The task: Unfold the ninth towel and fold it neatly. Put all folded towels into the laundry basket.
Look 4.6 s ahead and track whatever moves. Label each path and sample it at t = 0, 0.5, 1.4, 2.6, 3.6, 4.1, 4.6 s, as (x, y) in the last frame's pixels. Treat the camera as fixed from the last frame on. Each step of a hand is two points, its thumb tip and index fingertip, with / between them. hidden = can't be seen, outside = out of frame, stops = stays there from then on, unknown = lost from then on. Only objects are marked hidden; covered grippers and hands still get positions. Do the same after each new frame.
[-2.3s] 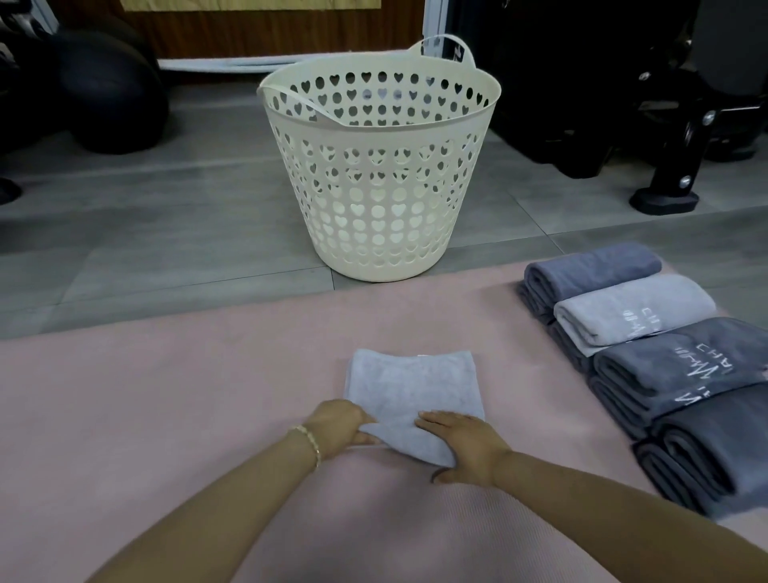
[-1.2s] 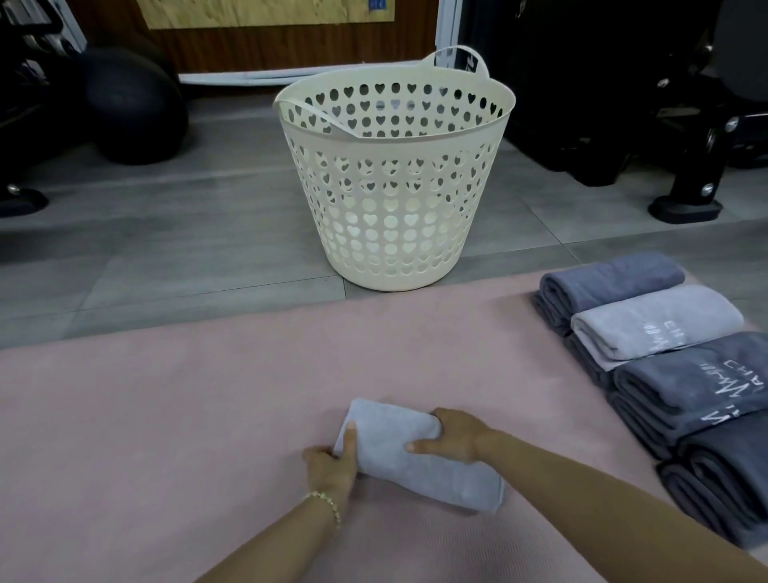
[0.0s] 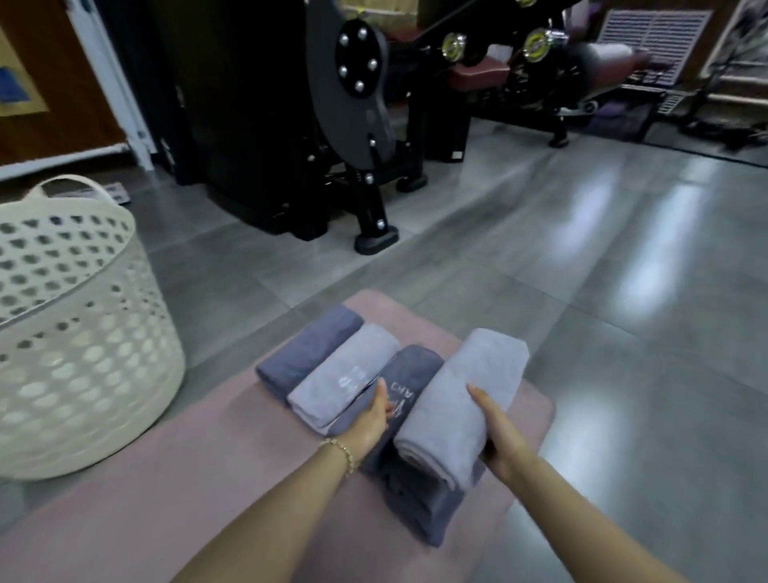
plain light grey towel: (460, 406) (453, 447) (350, 272) outside outside outside outside
charcoal folded towel stack: (426, 499) (426, 499) (306, 239) (13, 322) (23, 416) (31, 353) (31, 353)
left hand: (385, 382)/(398, 406) (446, 413)/(428, 422) (302, 252)/(325, 272) outside outside outside (170, 242)/(184, 246)
right hand: (464, 386)/(456, 393) (457, 432)/(452, 460) (349, 247)/(343, 264) outside outside outside (288, 275)/(343, 264)

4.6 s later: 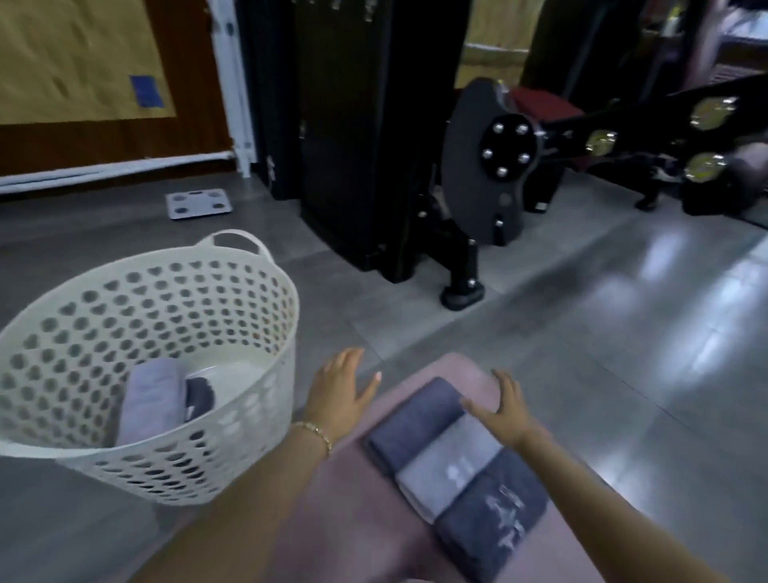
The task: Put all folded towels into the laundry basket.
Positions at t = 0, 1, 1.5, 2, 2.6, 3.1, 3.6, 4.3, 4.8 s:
dark grey logo towel stack: (494, 514) (509, 500) (520, 382) (199, 242) (190, 357) (215, 410) (216, 413) (217, 395) (217, 395)
towel stack with light grey logo top: (448, 466) (448, 466) (448, 466) (448, 466) (448, 466) (448, 466) (448, 466) (448, 466) (463, 461)
left hand: (380, 372)/(363, 349) (465, 463)/(441, 441) (422, 382)/(405, 365) (119, 301)/(100, 280) (107, 346)/(103, 331) (134, 340)/(117, 330) (146, 346)/(130, 335) (345, 316)/(339, 312) (432, 452)/(426, 435)
right hand: (454, 393)/(491, 377) (498, 486)/(496, 499) (505, 382)/(501, 374) (204, 235)/(210, 239) (176, 357)/(199, 366) (221, 397)/(239, 371) (206, 419)/(207, 380) (401, 343)/(410, 323) (473, 461)/(487, 468)

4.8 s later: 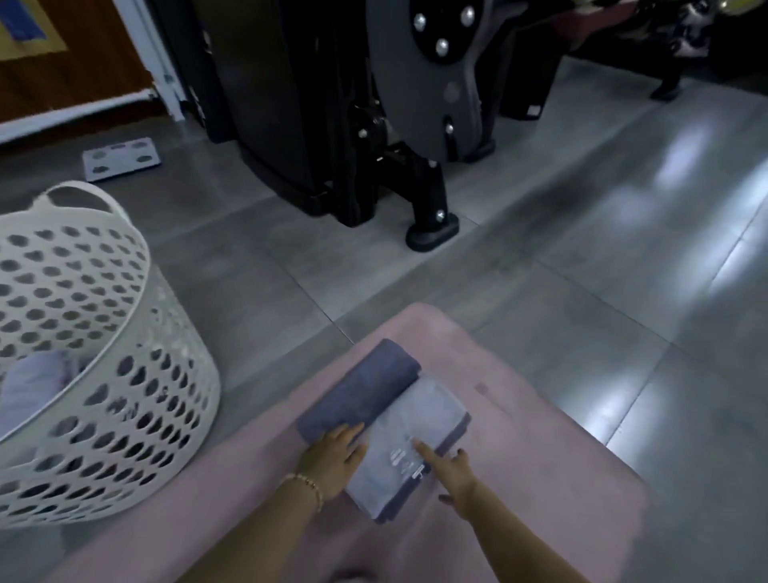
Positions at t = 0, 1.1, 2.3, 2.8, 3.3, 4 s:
towel stack with light grey logo top: (406, 447) (391, 370) outside outside outside outside
left hand: (364, 443)/(362, 419) (364, 349)/(390, 379) outside outside outside (300, 384)/(292, 366)
right hand: (415, 448)/(435, 454) (379, 367)/(380, 352) outside outside/(1, 386) outside (348, 393)/(394, 388)

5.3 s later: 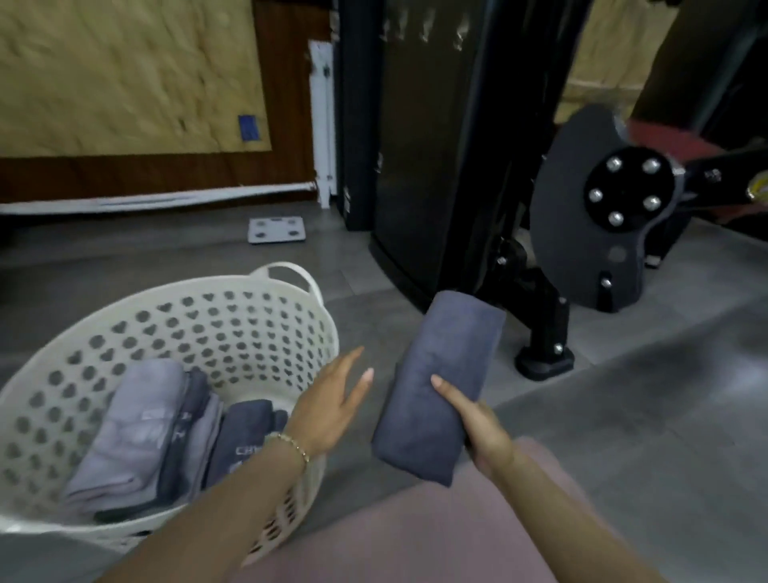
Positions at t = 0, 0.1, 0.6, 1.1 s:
blue-grey folded towel stack: (439, 385) (400, 348) (197, 361) (233, 427)
left hand: (374, 367)/(363, 347) (314, 347)/(310, 323) (65, 369)/(46, 351) (85, 369)/(46, 361)
right hand: (426, 379)/(426, 380) (391, 344)/(389, 345) (169, 347)/(201, 359) (206, 415)/(257, 417)

